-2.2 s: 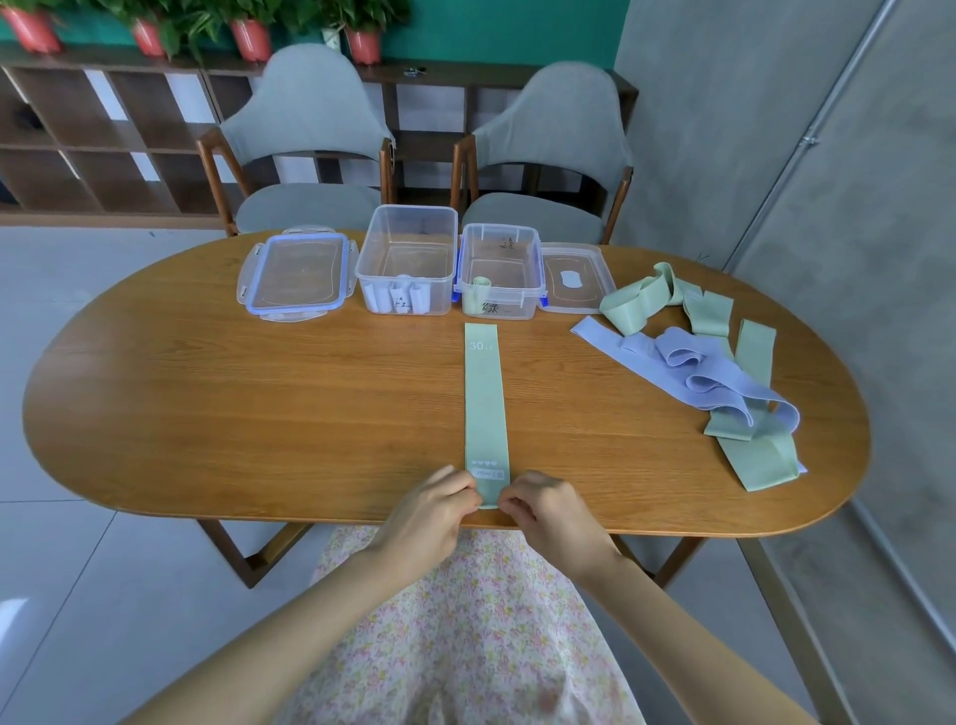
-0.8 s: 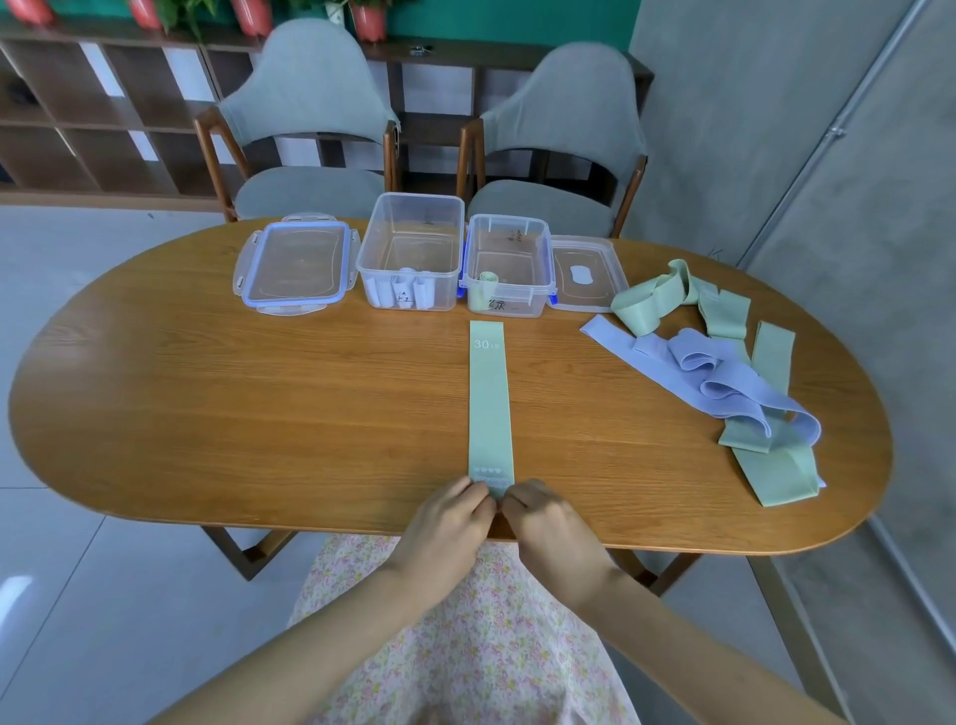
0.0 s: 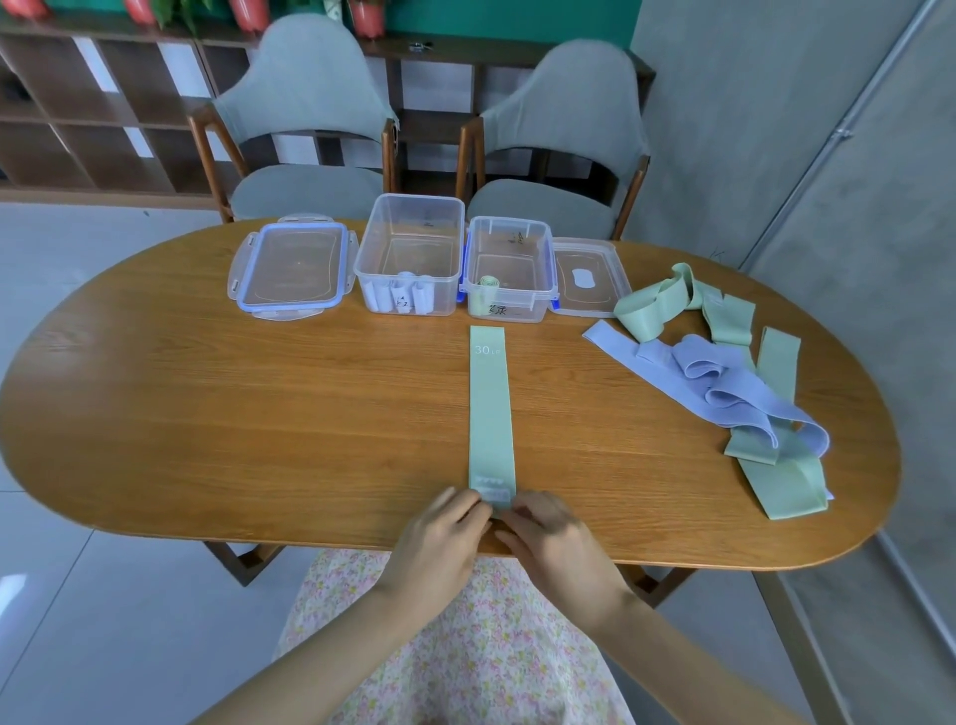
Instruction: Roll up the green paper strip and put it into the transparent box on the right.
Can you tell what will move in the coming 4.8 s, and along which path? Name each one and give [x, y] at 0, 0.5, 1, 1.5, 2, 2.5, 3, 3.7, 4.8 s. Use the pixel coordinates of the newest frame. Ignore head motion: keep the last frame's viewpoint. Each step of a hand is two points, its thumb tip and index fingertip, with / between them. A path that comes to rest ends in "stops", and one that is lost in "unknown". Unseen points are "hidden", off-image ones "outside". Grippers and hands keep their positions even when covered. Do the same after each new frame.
left hand: [472, 539]/[483, 528] [468, 498]/[478, 501] [483, 494]/[481, 498] [471, 492]/[482, 493] [471, 494]/[481, 476] [448, 501]/[471, 495] [461, 491]/[473, 497] [458, 473]/[471, 471] [463, 460]/[473, 466]
right hand: [509, 535]/[507, 529] [522, 518]/[515, 516] [510, 492]/[506, 496] [515, 490]/[509, 493] [511, 492]/[503, 485] [504, 492]/[504, 506] [507, 507]/[496, 498] [503, 484]/[495, 487] [508, 467]/[501, 488]

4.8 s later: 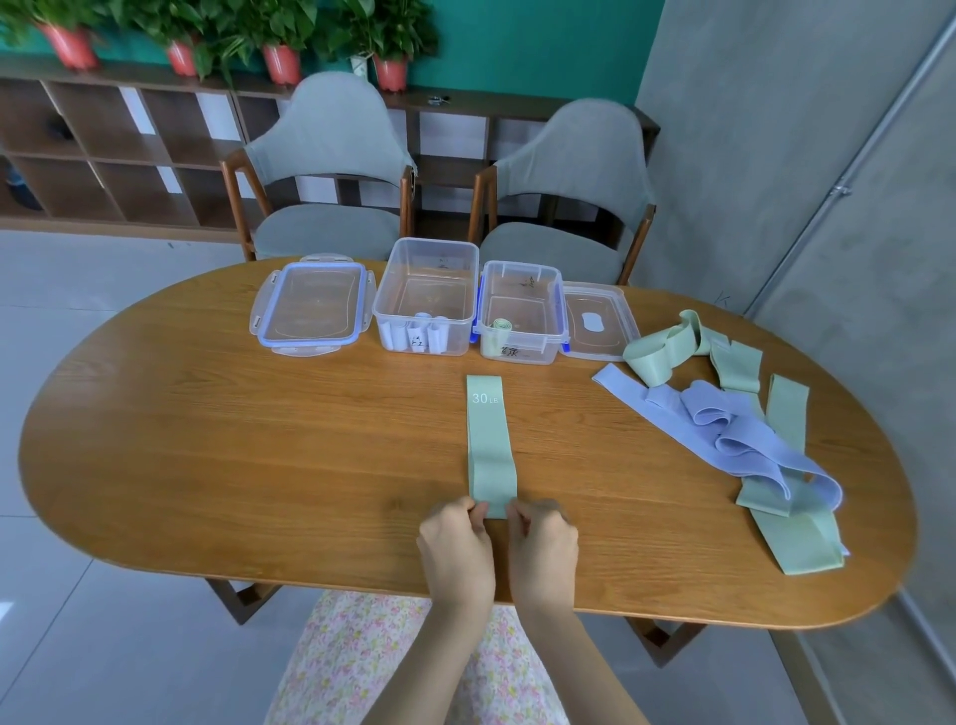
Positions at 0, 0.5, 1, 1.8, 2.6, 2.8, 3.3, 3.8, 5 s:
left hand: [474, 503]/[484, 508] [469, 518]/[478, 510] [471, 507]/[478, 511] [462, 514]/[474, 507] [461, 497]/[466, 492] [464, 487]/[472, 497] [464, 488]/[470, 495] [463, 487]/[467, 503] [461, 478]/[467, 483]
right hand: [518, 511]/[511, 533] [514, 516]/[508, 518] [512, 507]/[508, 509] [508, 507]/[506, 514] [510, 494]/[502, 500] [509, 497]/[506, 521] [506, 492]/[497, 511] [504, 485]/[497, 513] [502, 479]/[495, 489]

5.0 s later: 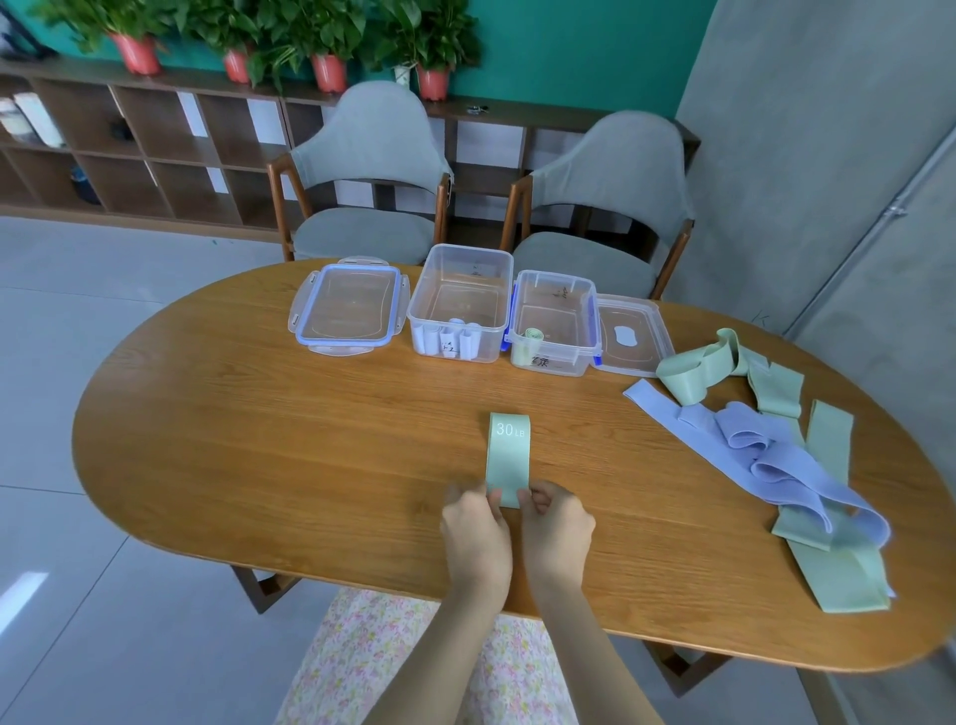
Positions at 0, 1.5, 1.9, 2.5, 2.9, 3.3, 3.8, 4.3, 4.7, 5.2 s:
green band marked 30: [508, 462] [508, 451] [510, 461] [511, 488] [509, 483] [509, 484] [502, 470] [500, 458] [513, 469] [532, 457]
left hand: [488, 486]/[493, 491] [499, 454]/[495, 485] [493, 470]/[499, 482] [498, 480]/[492, 501] [494, 481]/[500, 491] [496, 473]/[484, 508] [491, 462]/[483, 451] [505, 456]/[494, 454] [524, 462]/[515, 454] [531, 455]/[526, 449]
right hand: [529, 490]/[521, 500] [533, 454]/[529, 465] [527, 476]/[521, 468] [530, 492]/[527, 500] [535, 484]/[521, 504] [535, 478]/[528, 485] [521, 452]/[518, 456] [522, 450]/[514, 453] [534, 446]/[531, 490] [537, 446]/[529, 453]

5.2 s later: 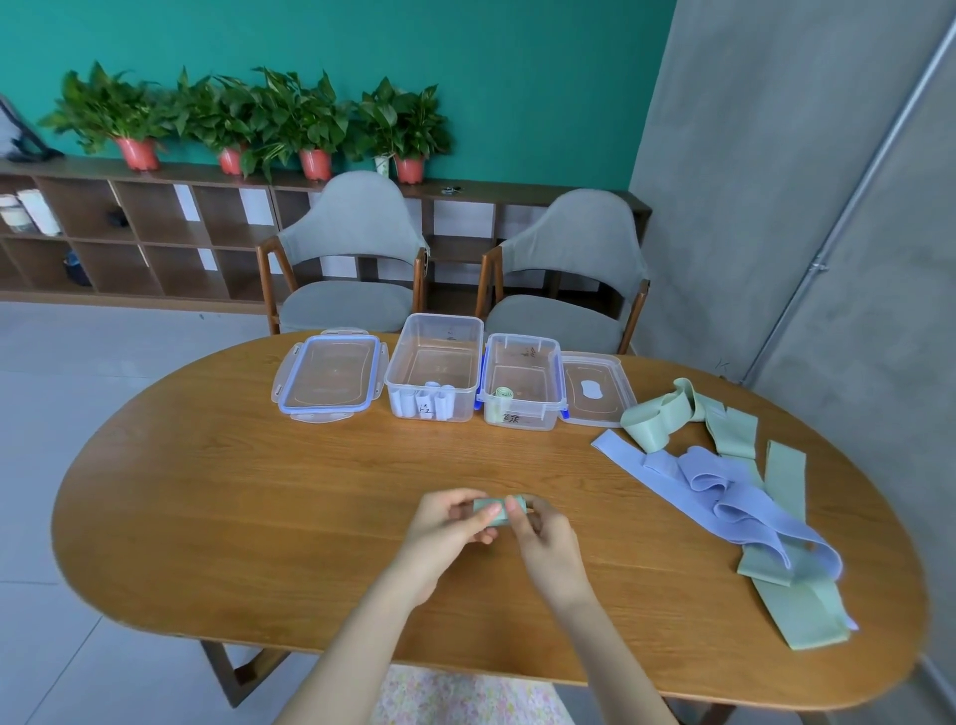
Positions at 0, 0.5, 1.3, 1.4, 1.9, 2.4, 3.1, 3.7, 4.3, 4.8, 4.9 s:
green band marked 30: [500, 510] [499, 506] [503, 493] [503, 494] [502, 496] [498, 487] [536, 365] [517, 399] stops
left hand: [499, 508]/[495, 502] [497, 504]/[501, 493] [505, 485]/[516, 492] [503, 486]/[515, 497] [488, 487]/[508, 496] [483, 482]/[505, 487] [490, 387]/[484, 372] [510, 393]/[488, 357] stops
right hand: [504, 498]/[498, 506] [502, 488]/[495, 496] [512, 481]/[504, 508] [512, 480]/[504, 504] [518, 481]/[498, 499] [508, 476]/[497, 488] [539, 361]/[546, 373] [512, 401]/[515, 398] stops

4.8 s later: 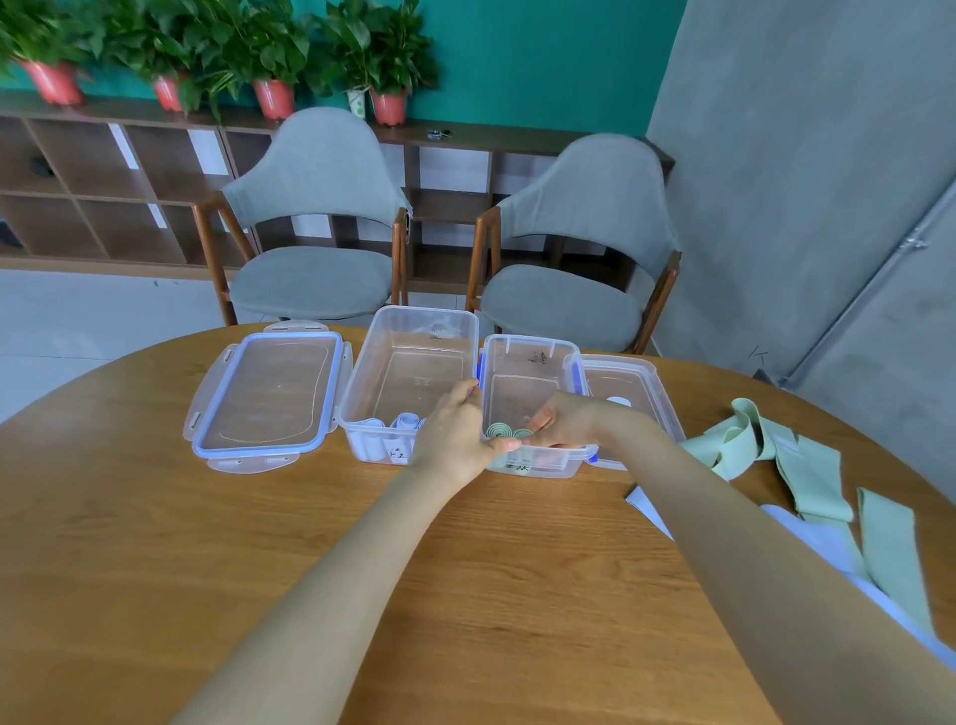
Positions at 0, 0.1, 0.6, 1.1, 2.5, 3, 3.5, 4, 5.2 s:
green band marked 30: [723, 444] [723, 444] [723, 444] [723, 444] [723, 444] [709, 454] [704, 435] [762, 448] [645, 700]
left hand: [519, 434]/[480, 383] [518, 434]/[482, 383] [519, 434]/[483, 386] [518, 434]/[484, 388] [628, 510]/[643, 498] [651, 511]/[666, 498] [640, 500]/[657, 492] [717, 465]/[699, 405] [678, 457]/[646, 488]
right hand: [517, 439]/[521, 433] [519, 438]/[521, 434] [522, 433]/[521, 432] [522, 435]/[519, 427] [702, 495]/[696, 459] [765, 457]/[774, 447] [774, 419]/[776, 420] [847, 334]/[832, 345] [698, 571]/[629, 553]

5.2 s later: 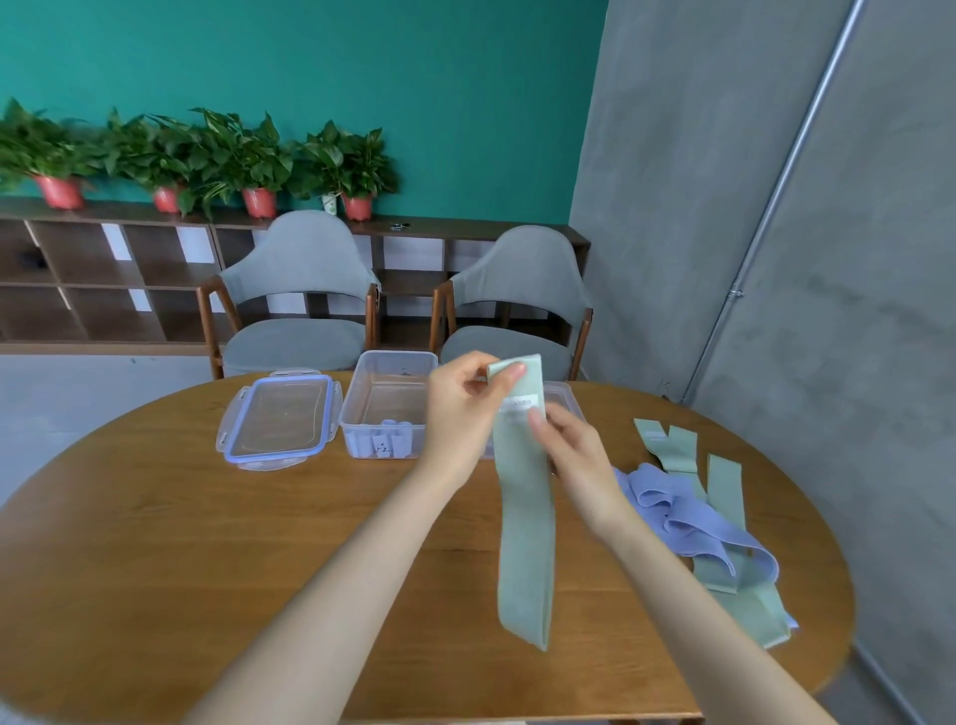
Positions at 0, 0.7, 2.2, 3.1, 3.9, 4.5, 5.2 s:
green band marked 30: [524, 501] [471, 528] [479, 563] [485, 572] [486, 569] [493, 566] [497, 568]
left hand: [518, 366]/[509, 385] [428, 385]/[428, 421] [454, 477]/[449, 454] [464, 465]/[456, 470] [466, 466]/[452, 463] [473, 478]/[466, 463] [490, 579]/[495, 569]
right hand: [529, 412]/[505, 417] [505, 585]/[493, 585] [480, 623]/[486, 586] [507, 685]/[503, 670] [512, 676]/[509, 667] [515, 673]/[509, 668] [525, 674]/[520, 668]

